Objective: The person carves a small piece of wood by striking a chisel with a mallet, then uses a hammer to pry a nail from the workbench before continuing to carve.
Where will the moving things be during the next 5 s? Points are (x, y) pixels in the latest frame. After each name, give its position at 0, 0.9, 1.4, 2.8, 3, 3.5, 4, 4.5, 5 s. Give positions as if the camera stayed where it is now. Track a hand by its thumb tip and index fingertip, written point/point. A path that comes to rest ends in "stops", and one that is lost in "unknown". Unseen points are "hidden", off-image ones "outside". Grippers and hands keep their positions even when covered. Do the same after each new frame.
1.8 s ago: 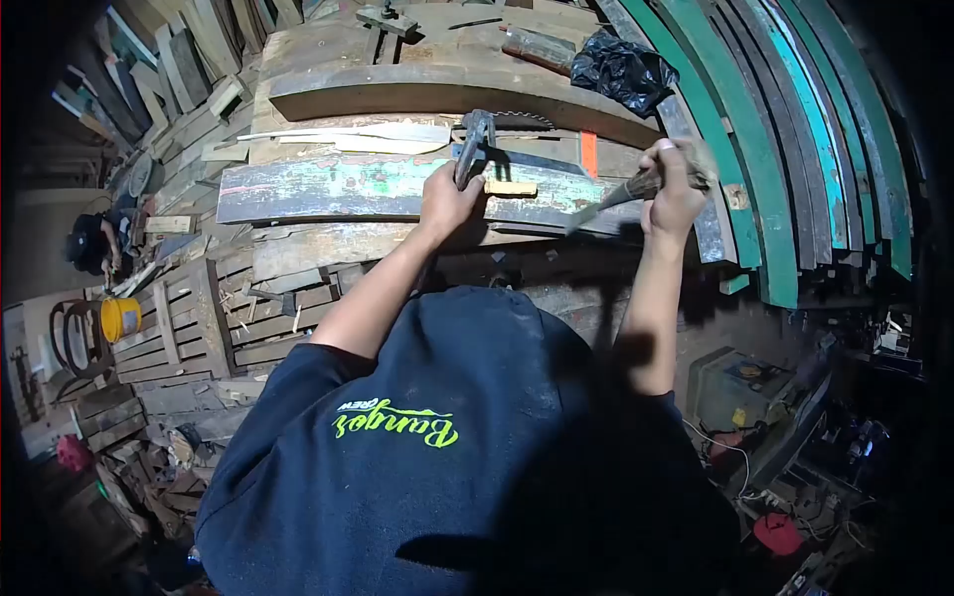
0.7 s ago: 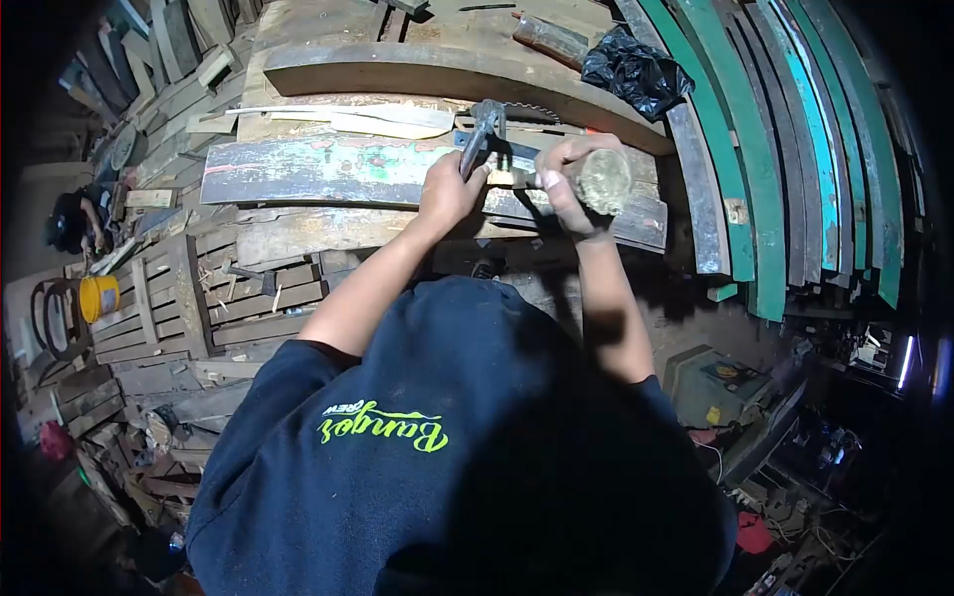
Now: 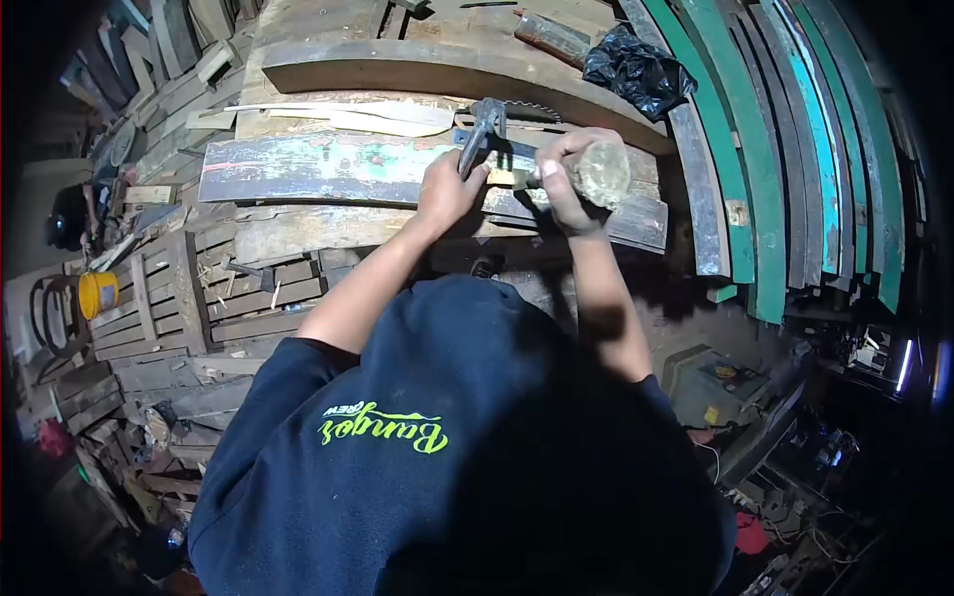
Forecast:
steel claw hammer: (475, 145) (494, 160) (385, 132) (390, 173) (378, 190) (381, 175) (340, 164) (454, 191) (461, 195)
wooden-handled chisel: (563, 176) (558, 170) (555, 167) (500, 238) (474, 248) (473, 238) (478, 181) (591, 164) (619, 192)
left hand: (484, 166)/(466, 170) (468, 206)/(477, 180) (403, 186)/(400, 182) (394, 210)/(392, 218) (382, 221)/(380, 240) (384, 209)/(384, 226) (349, 205)/(359, 174) (444, 215)/(431, 225) (456, 214)/(444, 214)
right hand: (545, 160)/(575, 140) (493, 139)/(516, 112) (547, 146)/(566, 127) (459, 227)/(478, 213) (430, 266)/(444, 258) (433, 262)/(436, 248) (442, 193)/(460, 151) (603, 140)/(633, 124) (660, 184)/(687, 166)

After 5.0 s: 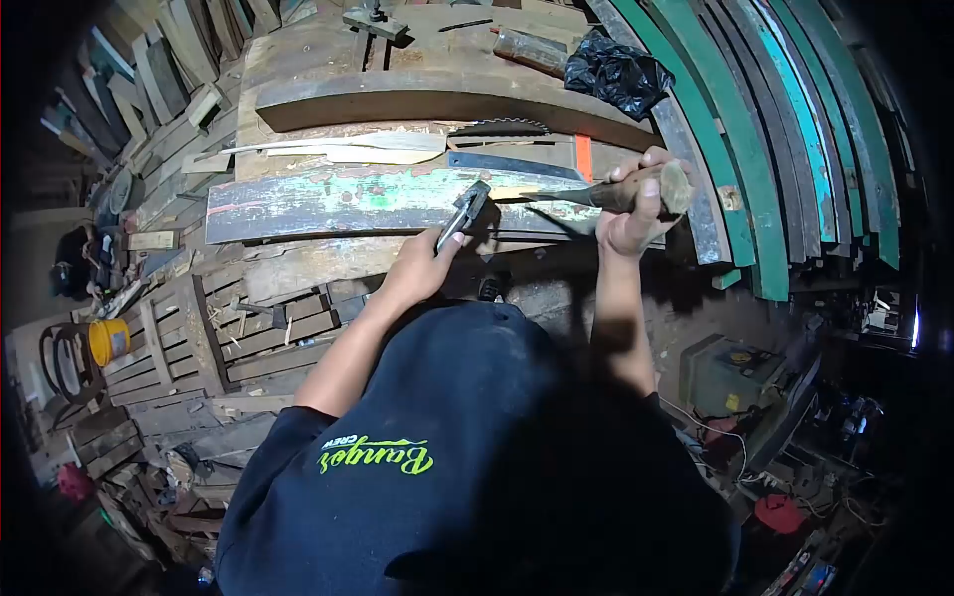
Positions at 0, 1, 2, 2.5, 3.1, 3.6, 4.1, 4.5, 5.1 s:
steel claw hammer: (462, 216) (464, 219) (466, 221) (467, 229) (466, 225) (466, 221) (459, 211) (463, 214) (358, 137)
wooden-handled chisel: (611, 195) (570, 187) (559, 185) (560, 214) (591, 181) (591, 187) (559, 186) (550, 179) (542, 170)
left hand: (460, 234)/(448, 236) (462, 236)/(452, 241) (463, 240)/(452, 243) (463, 247)/(449, 256) (461, 246)/(450, 247) (458, 239)/(447, 242) (455, 231)/(447, 238) (453, 232)/(449, 231) (365, 195)/(383, 196)
right hand: (649, 182)/(673, 160) (567, 172)/(601, 131) (553, 175)/(585, 145) (560, 221)/(597, 196) (608, 169)/(632, 139) (584, 159)/(608, 148) (547, 159)/(571, 149) (533, 146)/(552, 143) (502, 144)/(520, 139)

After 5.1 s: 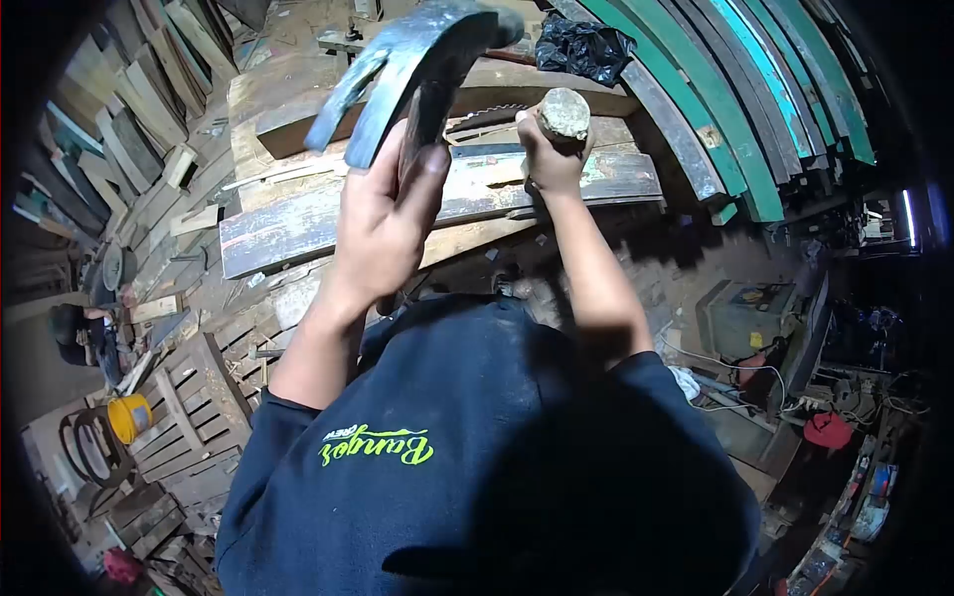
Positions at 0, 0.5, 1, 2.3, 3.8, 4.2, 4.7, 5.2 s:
steel claw hammer: (420, 104) (376, 130) (381, 154) (416, 164) (481, 196) (481, 198) (483, 197) (521, 123)
wooden-handled chisel: (555, 134) (526, 129) (519, 143) (518, 152) (633, 150) (618, 152) (617, 148) (614, 135)
left hand: (437, 153)/(447, 156) (411, 184)/(420, 183) (419, 199)/(421, 203) (430, 203)/(433, 218) (486, 211)/(470, 226) (486, 216)/(469, 230) (489, 214)/(471, 225) (526, 155)/(511, 179)
right hand: (516, 118)/(529, 112) (493, 129)/(518, 105) (477, 139)/(504, 109) (478, 151)/(501, 119) (652, 128)/(660, 126) (634, 130)/(636, 126) (633, 127)/(638, 122) (607, 113)/(616, 106)

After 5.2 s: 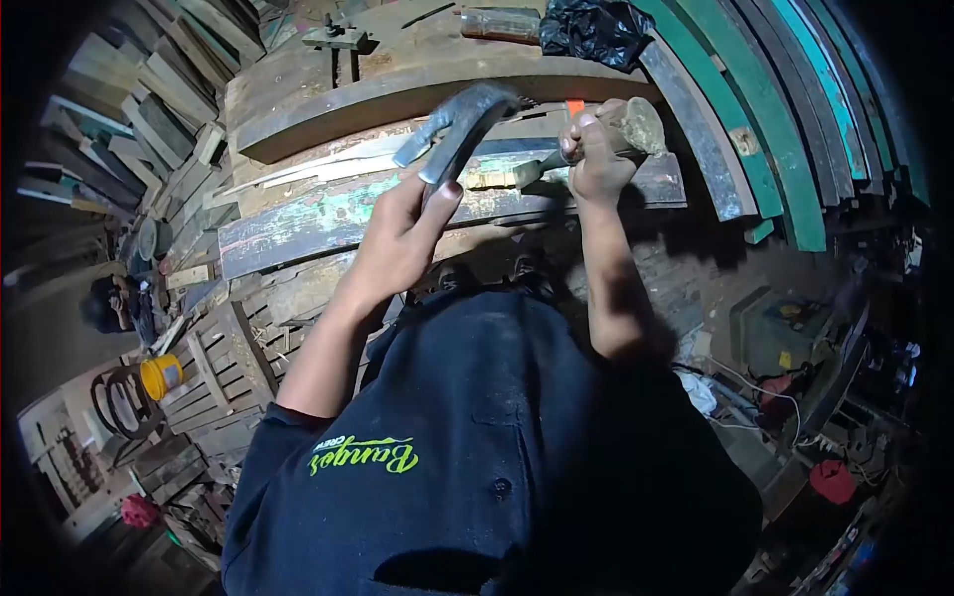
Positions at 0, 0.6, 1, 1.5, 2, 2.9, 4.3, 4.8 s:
steel claw hammer: (452, 146) (560, 161) (562, 152) (570, 147) (618, 120) (667, 174) (454, 201) (460, 201)
wooden-handled chisel: (590, 146) hidden hidden hidden (605, 137) (580, 141) (595, 166) (600, 160)
left hand: (451, 189)/(444, 212) (543, 213)/(567, 150) (554, 202)/(559, 173) (561, 184)/(551, 171) (625, 177)/(606, 171) (671, 217)/(639, 211) (463, 223)/(458, 232) (464, 222)/(464, 226)
right hand: (581, 119)/(597, 107) (539, 127)/(553, 113) (541, 124)/(556, 110) (554, 125)/(569, 112) (548, 135)/(561, 122) (556, 154)/(569, 138) (638, 144)/(642, 141) (642, 131)/(643, 133)

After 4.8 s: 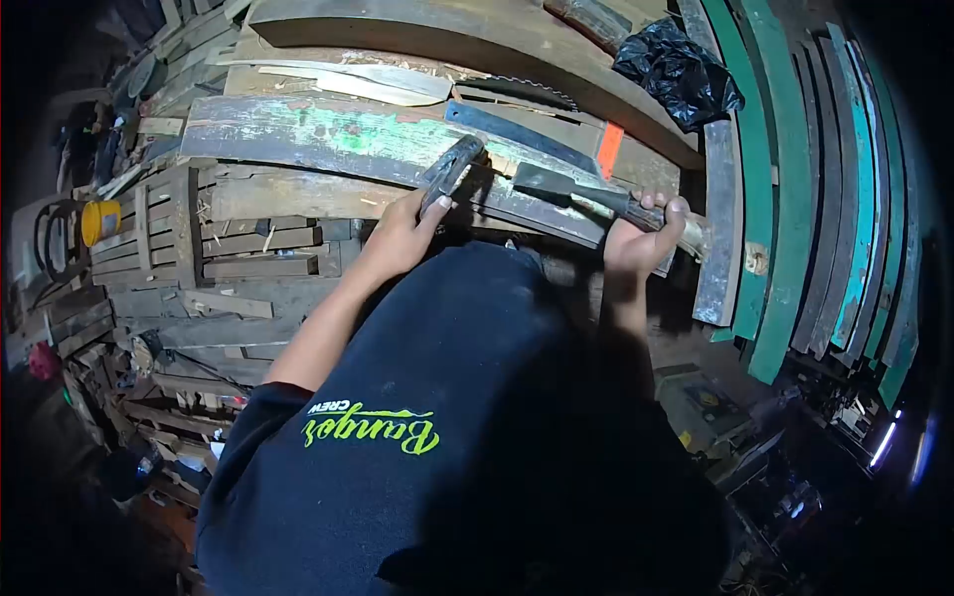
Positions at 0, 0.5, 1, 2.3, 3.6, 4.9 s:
steel claw hammer: (450, 173) (450, 176) (450, 177) (605, 256) (601, 286) (614, 291)
wooden-handled chisel: (614, 206) (613, 204) (613, 204) (575, 192) (590, 213) (593, 209)
left hand: (443, 198)/(441, 200) (446, 202)/(445, 205) (444, 201)/(441, 205) (548, 283)/(568, 260) (549, 321)/(563, 290) (565, 307)/(578, 272)
right hand: (673, 203)/(672, 205) (674, 199)/(677, 198) (669, 197)/(672, 199) (596, 178)/(614, 173) (586, 196)/(615, 198) (594, 195)/(630, 186)

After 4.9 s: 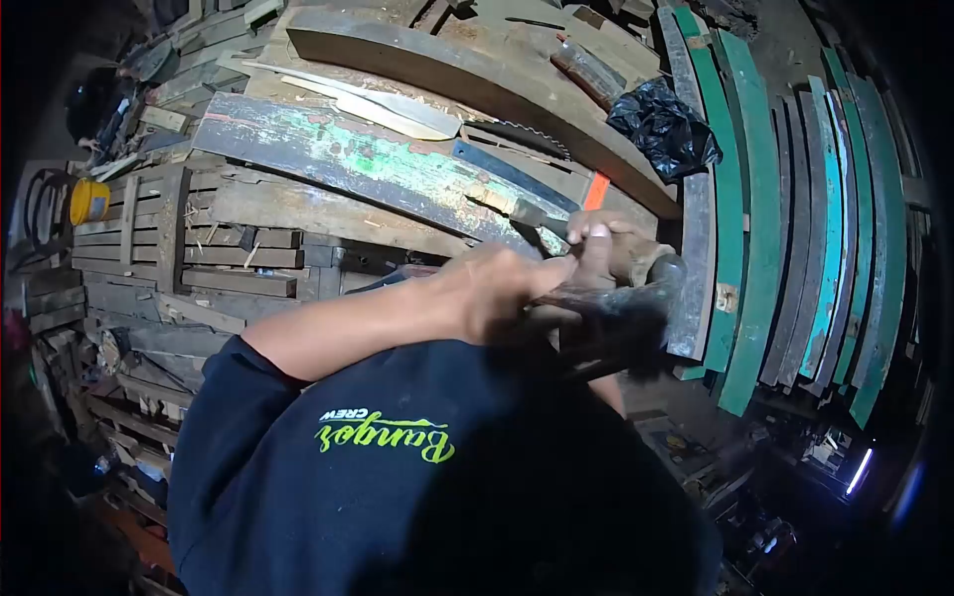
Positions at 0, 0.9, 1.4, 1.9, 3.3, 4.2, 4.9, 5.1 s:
steel claw hammer: (611, 308) (643, 363) (623, 301) (514, 235) (464, 224) stops
wooden-handled chisel: (593, 241) (597, 244) (601, 237) (616, 252) (598, 248) (620, 212) (591, 187) (606, 195)
left hand: (569, 322)/(582, 292) (576, 345)/(571, 311) (575, 328)/(581, 285) (505, 256)/(505, 242) (451, 243)/(434, 246) stops
right hand: (595, 230)/(626, 223) (598, 225)/(615, 222) (606, 223)/(630, 218) (615, 230)/(633, 227) (604, 248)/(620, 235) (639, 195)/(655, 170) (589, 155)/(597, 151) (629, 160)/(639, 151)

